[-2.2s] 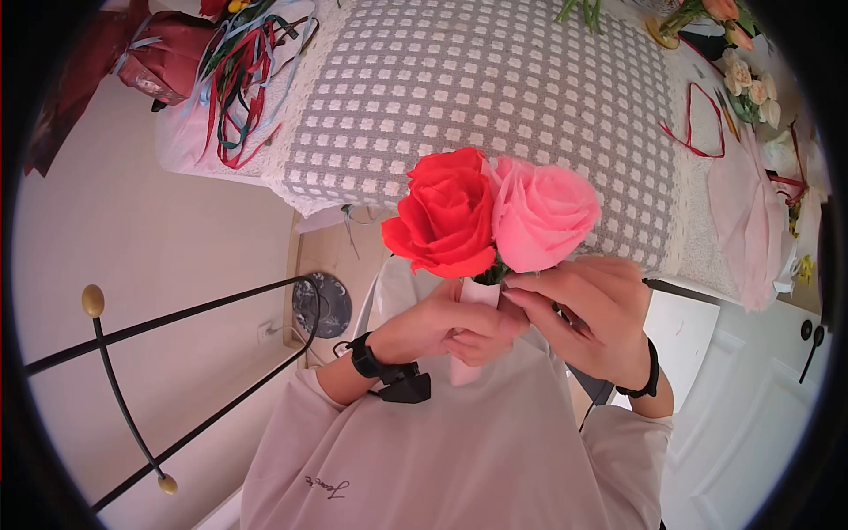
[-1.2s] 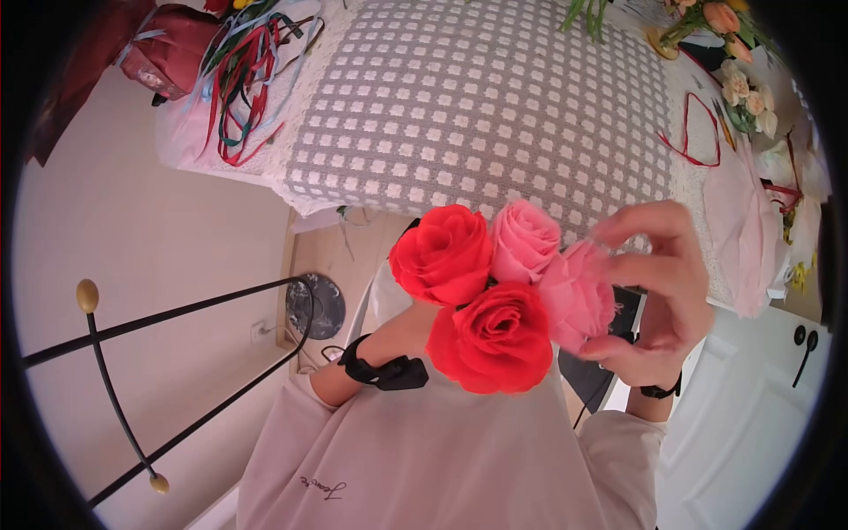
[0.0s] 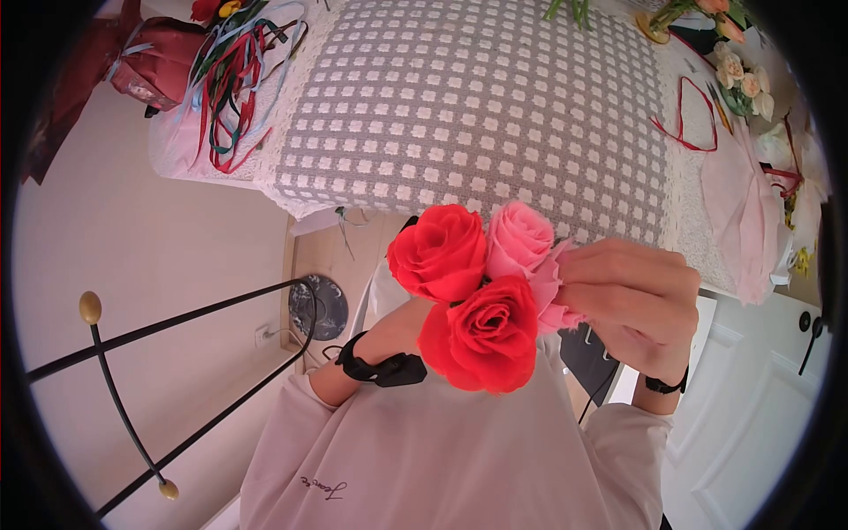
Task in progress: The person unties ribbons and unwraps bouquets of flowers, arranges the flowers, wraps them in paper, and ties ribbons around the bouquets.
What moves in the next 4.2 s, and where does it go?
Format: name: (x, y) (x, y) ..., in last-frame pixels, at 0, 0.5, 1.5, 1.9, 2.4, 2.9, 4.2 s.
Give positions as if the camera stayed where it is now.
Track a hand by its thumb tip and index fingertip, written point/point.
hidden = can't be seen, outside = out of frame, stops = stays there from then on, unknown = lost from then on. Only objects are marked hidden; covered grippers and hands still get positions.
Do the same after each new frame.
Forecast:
red and pink rose bouquet: (485, 291) (482, 294) (468, 320) (456, 310) (475, 299) (471, 286) (482, 298)
left hand: (503, 312)/(507, 271) (462, 336)/(484, 297) (535, 315)/(532, 242) (499, 321)/(499, 239) (500, 328)/(507, 269) (469, 339)/(470, 283) (496, 324)/(502, 263)
right hand: (567, 318)/(566, 290) (561, 321)/(557, 290) (468, 385)/(427, 253) (450, 359)/(411, 238) (449, 341)/(425, 220) (541, 262)/(529, 181) (538, 312)/(547, 283)

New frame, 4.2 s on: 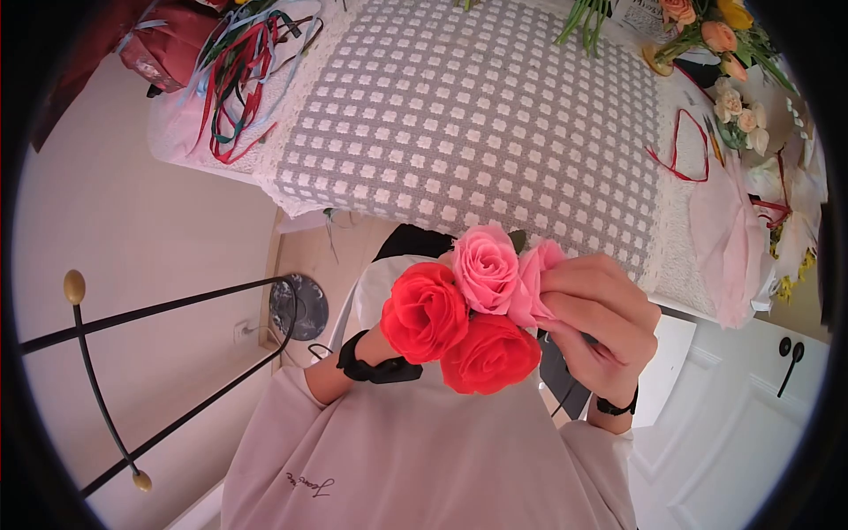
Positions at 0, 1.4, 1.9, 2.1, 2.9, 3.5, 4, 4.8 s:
red and pink rose bouquet: (474, 309) (480, 314) (490, 316) (486, 312) (468, 299) (452, 289) (459, 311) (457, 330)
left hand: (484, 335)/(493, 277) (506, 326)/(514, 280) (501, 343)/(515, 274) (492, 332)/(498, 276) (487, 309)/(479, 290) (485, 304)/(464, 291) (478, 271)/(505, 260) (417, 284)/(437, 285)
right hand: (529, 325)/(542, 298) (519, 330)/(524, 301) (468, 354)/(510, 218) (468, 368)/(494, 227) (459, 326)/(466, 248) (437, 320)/(446, 232) (530, 299)/(572, 239) (524, 314)/(538, 305)

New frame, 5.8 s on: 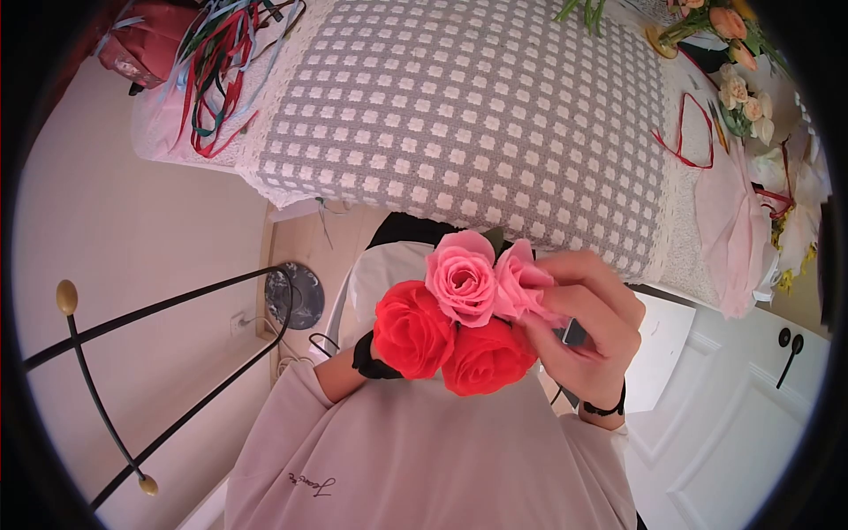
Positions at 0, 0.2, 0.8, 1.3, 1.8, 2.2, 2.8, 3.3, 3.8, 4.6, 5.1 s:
red and pink rose bouquet: (464, 315) (464, 315) (478, 303) (399, 207) (438, 173) (454, 175) (458, 180) (459, 181) (478, 195) (427, 180) (382, 169)
left hand: (504, 313)/(522, 266) (501, 306)/(513, 270) (496, 271)/(493, 271) (471, 207)/(412, 272) (504, 166)/(438, 230) (515, 195)/(452, 259) (528, 194)/(469, 267) (500, 219)/(511, 240) (538, 257)/(481, 300) (487, 175)/(465, 276) (427, 137)/(419, 242)
right hand: (511, 311)/(535, 300) (520, 304)/(540, 306) (507, 360)/(534, 216) (467, 338)/(490, 277) (448, 318)/(473, 351) (459, 324)/(485, 357) (459, 321)/(480, 265) (476, 283)/(481, 229) (456, 320)/(451, 284) (467, 318)/(475, 276) (480, 295)/(503, 293)

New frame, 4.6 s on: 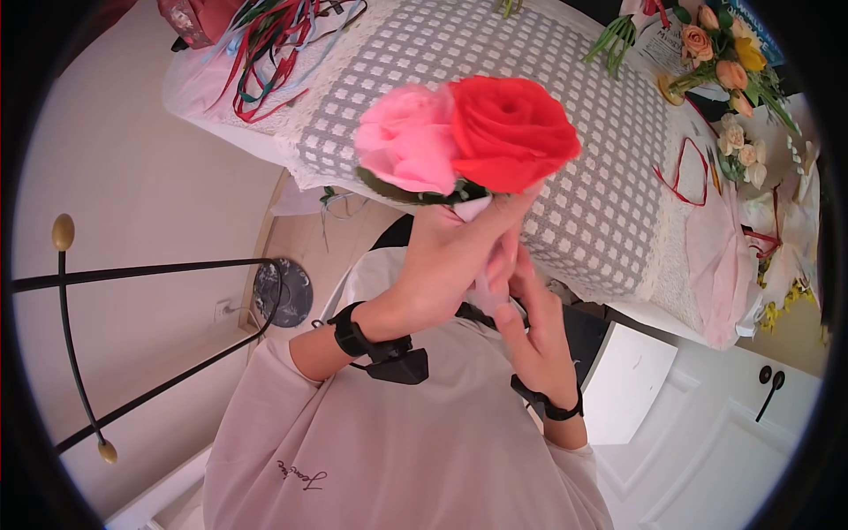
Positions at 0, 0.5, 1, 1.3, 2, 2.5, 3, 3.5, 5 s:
red and pink rose bouquet: (466, 172) (429, 155) (434, 149) (477, 171) (526, 232) (526, 233) (487, 187) (511, 219) (548, 243)
left hand: (524, 170)/(494, 254) (482, 130)/(461, 216) (486, 129)/(470, 201) (517, 190)/(496, 241) (562, 292)/(542, 301) (552, 282)/(513, 309) (517, 225)/(474, 260) (529, 277)/(518, 285) (519, 291)/(537, 265)
right hand: (480, 306)/(490, 269) (491, 290)/(514, 286) (500, 278)/(510, 281) (504, 311)/(528, 295) (460, 332)/(473, 354) (461, 339)/(446, 336) (490, 336)/(500, 323) (545, 233)/(552, 206) (561, 291)/(573, 267)

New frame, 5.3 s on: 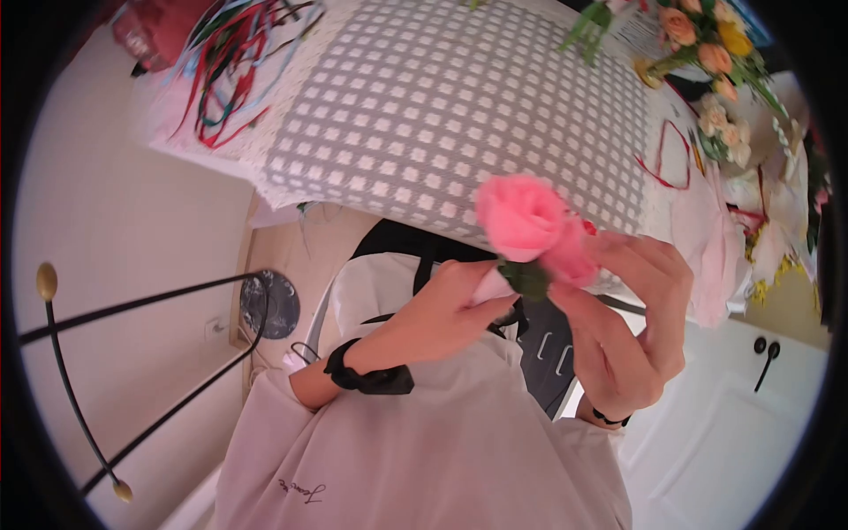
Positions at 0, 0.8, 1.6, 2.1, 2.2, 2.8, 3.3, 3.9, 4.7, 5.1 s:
red and pink rose bouquet: (530, 252) (454, 235) (258, 213) (475, 115) (536, 113) (544, 127) (538, 125) (538, 125) (537, 127) (545, 128)
red printed ribbon: (666, 156) (668, 148) (483, 21) (520, 194) (407, 203) (447, 197) (429, 198) (558, 193) (553, 197) (425, 195)
left hand: (508, 303)/(521, 276) (477, 284)/(467, 302) (254, 271)/(374, 351) (518, 152)/(507, 232) (569, 153)/(544, 207) (552, 153)/(523, 144) (551, 152)/(514, 147) (553, 159)/(510, 184) (541, 166)/(508, 177) (526, 196)/(529, 182)
right hand: (560, 309)/(578, 279) (662, 188)/(664, 180) unknown

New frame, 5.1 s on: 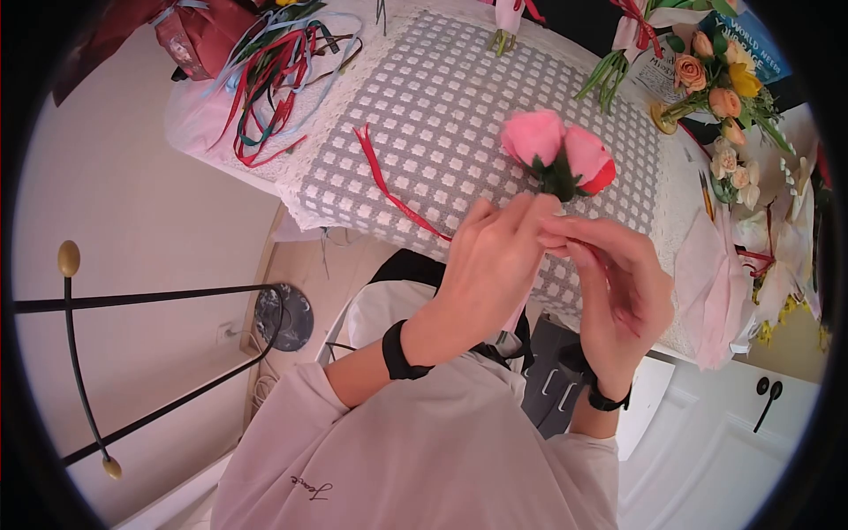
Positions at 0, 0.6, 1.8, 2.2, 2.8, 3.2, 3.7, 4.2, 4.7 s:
red and pink rose bouquet: (556, 179) (541, 144) (551, 181) (560, 186) (564, 189) (563, 190) (568, 191) (565, 188) (563, 184)
red printed ribbon: (444, 236) (443, 237) (538, 204) (562, 231) (568, 249) (558, 256) (584, 260) (579, 250) (558, 249)
left hand: (535, 241)/(538, 229) (524, 271)/(531, 256) (535, 244)/(524, 220) (544, 253)/(549, 240) (537, 259)/(559, 244) (538, 267)/(564, 237) (544, 277)/(580, 242) (553, 258)/(561, 241) (550, 255)/(559, 237)
right hand: (581, 242)/(577, 224) (490, 199)/(484, 193) (552, 212)/(560, 208) (582, 233)/(583, 229) (629, 262)/(617, 234) (620, 291)/(615, 271) (680, 217)/(655, 259) (705, 212)/(653, 195) (560, 264)/(574, 250)

